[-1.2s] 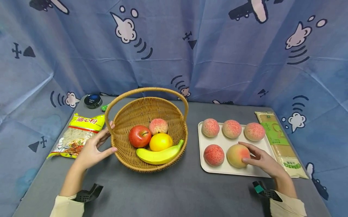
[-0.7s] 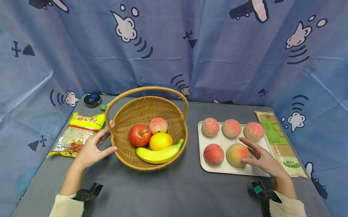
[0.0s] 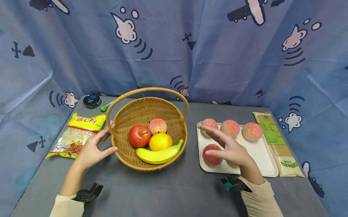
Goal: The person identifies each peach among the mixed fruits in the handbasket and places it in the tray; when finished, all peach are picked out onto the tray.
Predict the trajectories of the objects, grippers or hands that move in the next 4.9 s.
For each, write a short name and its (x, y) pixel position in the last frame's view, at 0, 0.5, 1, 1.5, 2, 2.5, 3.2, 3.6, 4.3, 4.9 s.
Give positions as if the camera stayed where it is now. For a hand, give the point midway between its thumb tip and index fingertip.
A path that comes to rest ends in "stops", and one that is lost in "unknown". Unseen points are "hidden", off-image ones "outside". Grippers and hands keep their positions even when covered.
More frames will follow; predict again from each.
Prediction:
pink speckled peach: (158, 127) (158, 127) (158, 127) (158, 127) (158, 127) (158, 127) (149, 120) (149, 122) (186, 128) (245, 138)
right hand: (209, 139) (162, 116) (155, 112) (158, 118) (161, 122) (161, 124) (155, 118) (155, 120) (192, 126) (249, 136)

